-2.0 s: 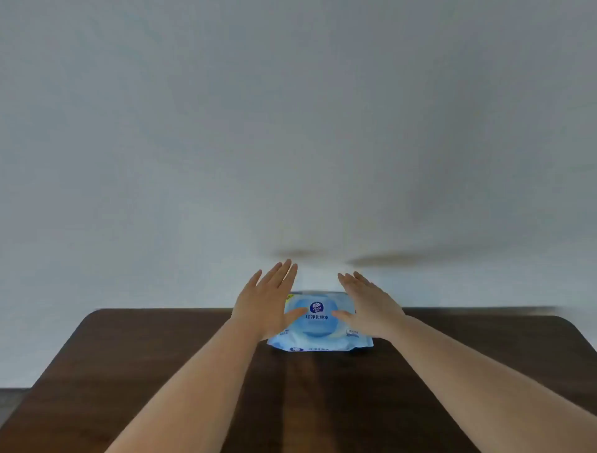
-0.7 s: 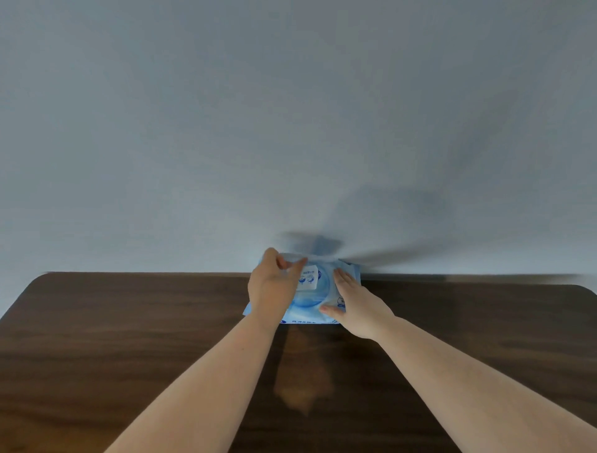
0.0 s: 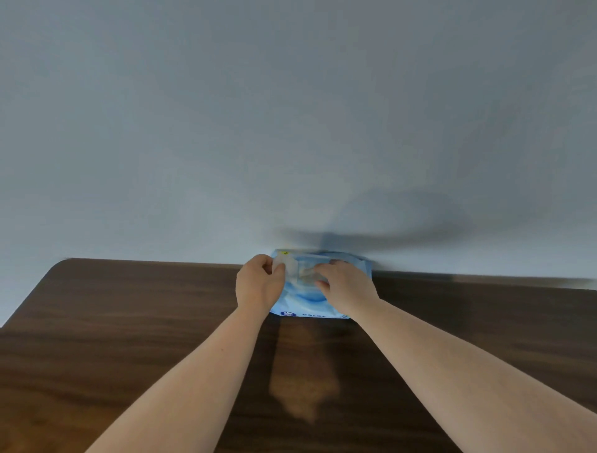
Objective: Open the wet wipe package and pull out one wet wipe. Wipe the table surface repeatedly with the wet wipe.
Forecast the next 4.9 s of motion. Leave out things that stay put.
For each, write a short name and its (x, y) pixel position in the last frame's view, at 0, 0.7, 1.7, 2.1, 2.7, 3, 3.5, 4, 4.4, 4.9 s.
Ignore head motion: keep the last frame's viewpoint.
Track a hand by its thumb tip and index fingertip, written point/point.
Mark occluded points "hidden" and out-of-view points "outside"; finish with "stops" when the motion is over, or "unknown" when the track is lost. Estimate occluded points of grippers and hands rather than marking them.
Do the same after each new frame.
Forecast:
blue wet wipe package: (314, 284) (313, 283) (322, 274) stops
white wet wipe: hidden (315, 271) (317, 295) (264, 377) (177, 379) (109, 370) (40, 350) (112, 343) (270, 342) (511, 381)
left hand: (278, 263)/(274, 273) (272, 266)/(266, 276) (297, 276)/(297, 271) (217, 350)/(239, 342) (110, 438)/(72, 400) outside/(29, 423) outside/(33, 414) (82, 451)/(34, 418) (195, 403)/(171, 354) (426, 421)/(401, 360)
right hand: (316, 275)/(313, 266) (330, 255)/(327, 261) (348, 272)/(338, 277) (268, 364)/(284, 368) (163, 399)/(162, 363) (82, 394)/(89, 354) (9, 372)/(20, 339) (84, 363)/(98, 329) (250, 350)/(262, 319) (487, 379)/(496, 354)

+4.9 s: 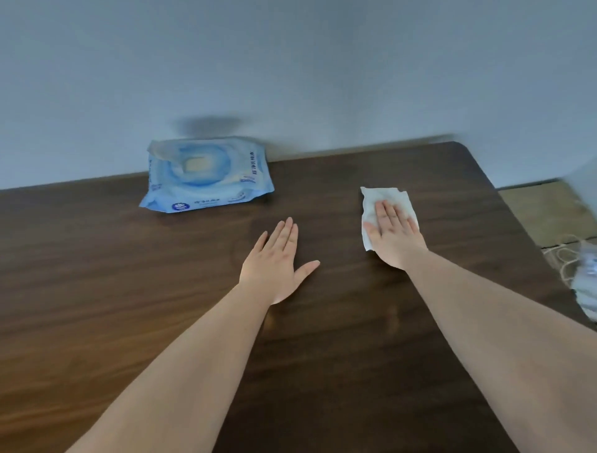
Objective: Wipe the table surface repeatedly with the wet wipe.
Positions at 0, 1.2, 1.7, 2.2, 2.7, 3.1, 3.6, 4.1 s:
white wet wipe: (388, 218) (150, 259) outside outside (201, 236) (380, 218) (493, 226) (447, 247)
left hand: (317, 257)/(296, 220) (50, 345)/outside outside outside (118, 306)/(86, 276) (300, 268)/(274, 229) (366, 263)/(333, 222) (358, 285)/(322, 243)
right hand: (370, 220)/(378, 202) (127, 276)/(127, 245) outside outside (177, 244)/(184, 216) (362, 222)/(369, 202) (474, 225)/(482, 210) (429, 250)/(433, 228)

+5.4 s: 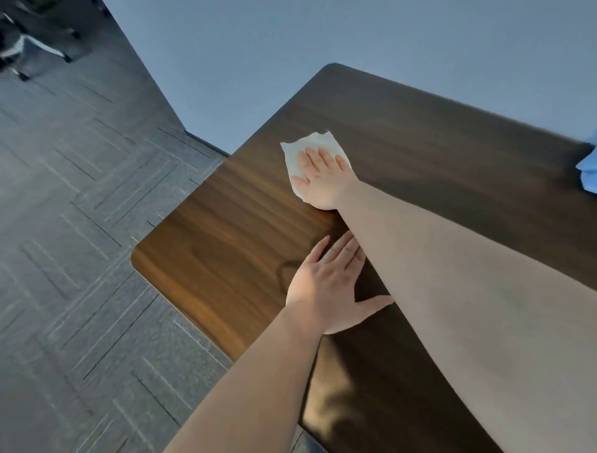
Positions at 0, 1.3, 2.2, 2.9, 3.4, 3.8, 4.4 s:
white wet wipe: (315, 164) outside outside (372, 196) (270, 173) (283, 202) (544, 360)
left hand: (390, 293)/(371, 234) outside outside (315, 282)/(285, 225) (304, 273)/(279, 232) (301, 276)/(268, 238) (444, 373)/(416, 290)
right hand: (298, 173)/(302, 150) outside outside (351, 202)/(358, 176) (252, 179)/(258, 154) (265, 212)/(273, 183) (512, 359)/(531, 320)

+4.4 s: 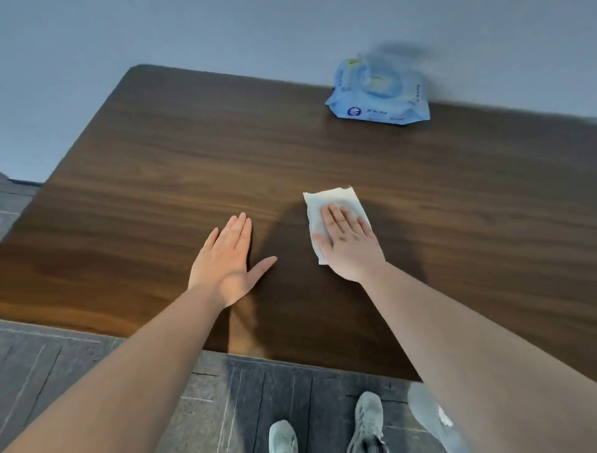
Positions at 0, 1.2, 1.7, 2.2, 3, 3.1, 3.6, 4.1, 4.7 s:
white wet wipe: (336, 223) outside (301, 217) (110, 205) (225, 227) (278, 230) (550, 277) outside outside
left hand: (274, 254)/(246, 213) (485, 272)/(459, 224) (205, 283)/(162, 244) (155, 278)/(135, 239) (204, 283)/(183, 259) (236, 282)/(213, 239) (467, 304)/(444, 249) (582, 315)/(555, 263) (562, 306)/(539, 263)
right hand: (318, 230)/(325, 204) (581, 282)/(589, 260) (285, 228)/(286, 201) (91, 220)/(91, 194) (205, 240)/(212, 212) (258, 240)/(266, 212) (528, 277)/(537, 254) outside outside

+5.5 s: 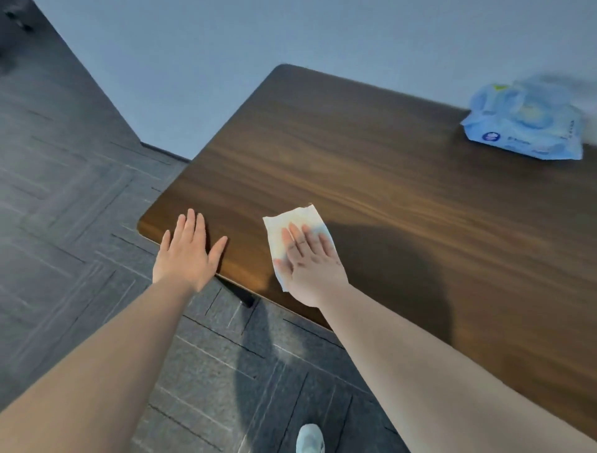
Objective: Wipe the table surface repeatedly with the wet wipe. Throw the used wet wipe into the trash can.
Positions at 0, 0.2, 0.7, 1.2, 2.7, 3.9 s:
white wet wipe: (299, 245) (242, 223) (238, 231) (421, 283) outside outside
left hand: (222, 236)/(196, 211) (200, 232)/(176, 210) (199, 232)/(177, 212) (370, 244)/(355, 214) outside outside
right hand: (279, 254)/(286, 225) (221, 234)/(228, 205) (218, 241)/(226, 212) (399, 289)/(409, 254) outside outside

